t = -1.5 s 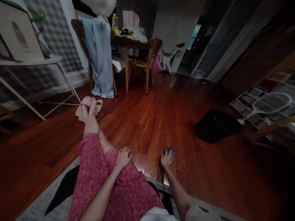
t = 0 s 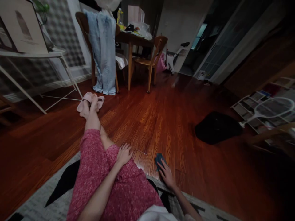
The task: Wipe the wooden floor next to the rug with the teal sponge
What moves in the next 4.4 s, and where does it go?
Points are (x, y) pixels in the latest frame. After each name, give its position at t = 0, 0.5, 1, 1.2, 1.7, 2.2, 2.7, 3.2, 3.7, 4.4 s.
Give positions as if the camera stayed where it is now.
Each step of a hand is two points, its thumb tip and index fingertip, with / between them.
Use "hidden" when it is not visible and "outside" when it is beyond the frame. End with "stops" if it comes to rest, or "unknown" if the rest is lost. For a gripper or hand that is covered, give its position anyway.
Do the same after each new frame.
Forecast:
teal sponge: (159, 161) (166, 150) (151, 159) (174, 165) (155, 160) (178, 161) (162, 163) (169, 152) (167, 163) (181, 161)
left hand: (132, 152)/(132, 147) (131, 151)/(132, 148) (131, 151)/(132, 148) (131, 151)/(132, 147) (138, 157)/(138, 153) (142, 163)/(142, 157) (142, 161)/(141, 157) (141, 161)/(141, 157) (141, 161)/(141, 157) (138, 157)/(138, 154)
right hand: (160, 170)/(157, 164) (160, 150)/(162, 146) (150, 168)/(148, 161) (171, 170)/(170, 163) (151, 164)/(151, 158) (175, 164)/(175, 157) (155, 167)/(157, 159) (166, 155)/(166, 150) (162, 167)/(164, 161) (178, 163)/(179, 158)

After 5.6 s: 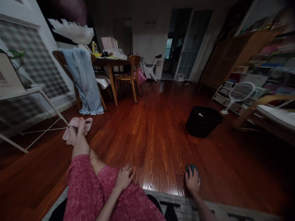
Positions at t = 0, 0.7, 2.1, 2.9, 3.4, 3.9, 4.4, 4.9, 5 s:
teal sponge: (192, 171) (185, 170) (166, 158) (165, 154) (164, 173) (160, 158) (160, 170) (155, 160) (157, 168)
right hand: (187, 172)/(188, 167) (182, 172)/(183, 166) (164, 161)/(162, 155) (162, 155)/(162, 150) (162, 180)/(160, 171) (156, 160)/(155, 154) (158, 176)/(155, 167) (153, 164)/(152, 157) (154, 174)/(153, 165)

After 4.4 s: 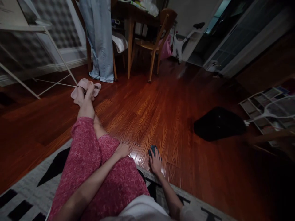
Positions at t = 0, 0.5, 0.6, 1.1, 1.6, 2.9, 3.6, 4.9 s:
teal sponge: (153, 152) (152, 143) (152, 149) (152, 143) (146, 153) (149, 143) (163, 157) (149, 147)
left hand: (132, 148)/(133, 146) (133, 148)/(133, 146) (133, 148)/(133, 146) (131, 149)/(133, 142) (132, 149)/(133, 140) (130, 149)/(132, 141) stops
right hand: (150, 156)/(150, 149) (149, 145)/(150, 139) (148, 154)/(148, 146) (148, 146)/(149, 139) (141, 158)/(142, 150) (146, 146)/(146, 140) (160, 161)/(160, 154) (145, 151)/(146, 144)

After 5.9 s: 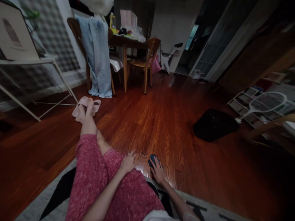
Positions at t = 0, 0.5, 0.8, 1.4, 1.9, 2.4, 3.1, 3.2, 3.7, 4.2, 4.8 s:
teal sponge: (153, 161) (154, 150) (153, 153) (153, 152) (153, 163) (157, 148) (159, 167) (159, 162) (160, 154) (165, 163) (165, 161)
right hand: (151, 168)/(150, 160) (152, 154)/(151, 148) (150, 157)/(150, 150) (150, 156)/(149, 150) (150, 170)/(149, 161) (155, 151)/(155, 146) (157, 174)/(156, 165) (157, 167)/(156, 159) (157, 158)/(157, 152) (164, 168)/(162, 161) (162, 166)/(162, 159)

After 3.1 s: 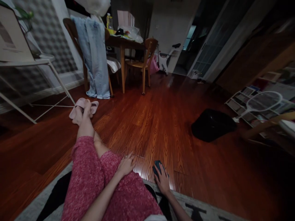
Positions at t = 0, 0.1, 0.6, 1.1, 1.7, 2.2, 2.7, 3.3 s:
teal sponge: (158, 168) (157, 162) (158, 155) (164, 164) (163, 162) (163, 160) (163, 141) (165, 134)
left hand: (135, 162)/(135, 157) (135, 162)/(135, 157) (135, 162)/(135, 157) (135, 162)/(135, 158) (135, 162)/(135, 159) (135, 162)/(135, 158) (136, 164)/(135, 157) (142, 172)/(146, 159)
right hand: (155, 174)/(154, 166) (155, 167)/(154, 160) (156, 158)/(155, 152) (162, 169)/(161, 161) (160, 167)/(160, 160) (160, 165)/(160, 157) (161, 143)/(161, 139) (163, 136)/(163, 132)

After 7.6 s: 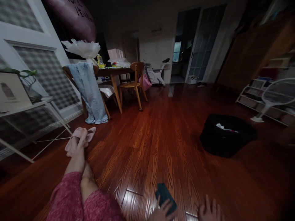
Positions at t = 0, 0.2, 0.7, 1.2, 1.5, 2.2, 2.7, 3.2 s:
teal sponge: (166, 198) (176, 210) (125, 178) (170, 207) (125, 171) (169, 211) (130, 178) (166, 199)
left hand: (122, 170)/(117, 164) (156, 204)/(158, 193) (133, 184)/(130, 174) outside/(178, 217) (130, 177)/(131, 168) outside (138, 184)/(136, 173) outside/(174, 207)

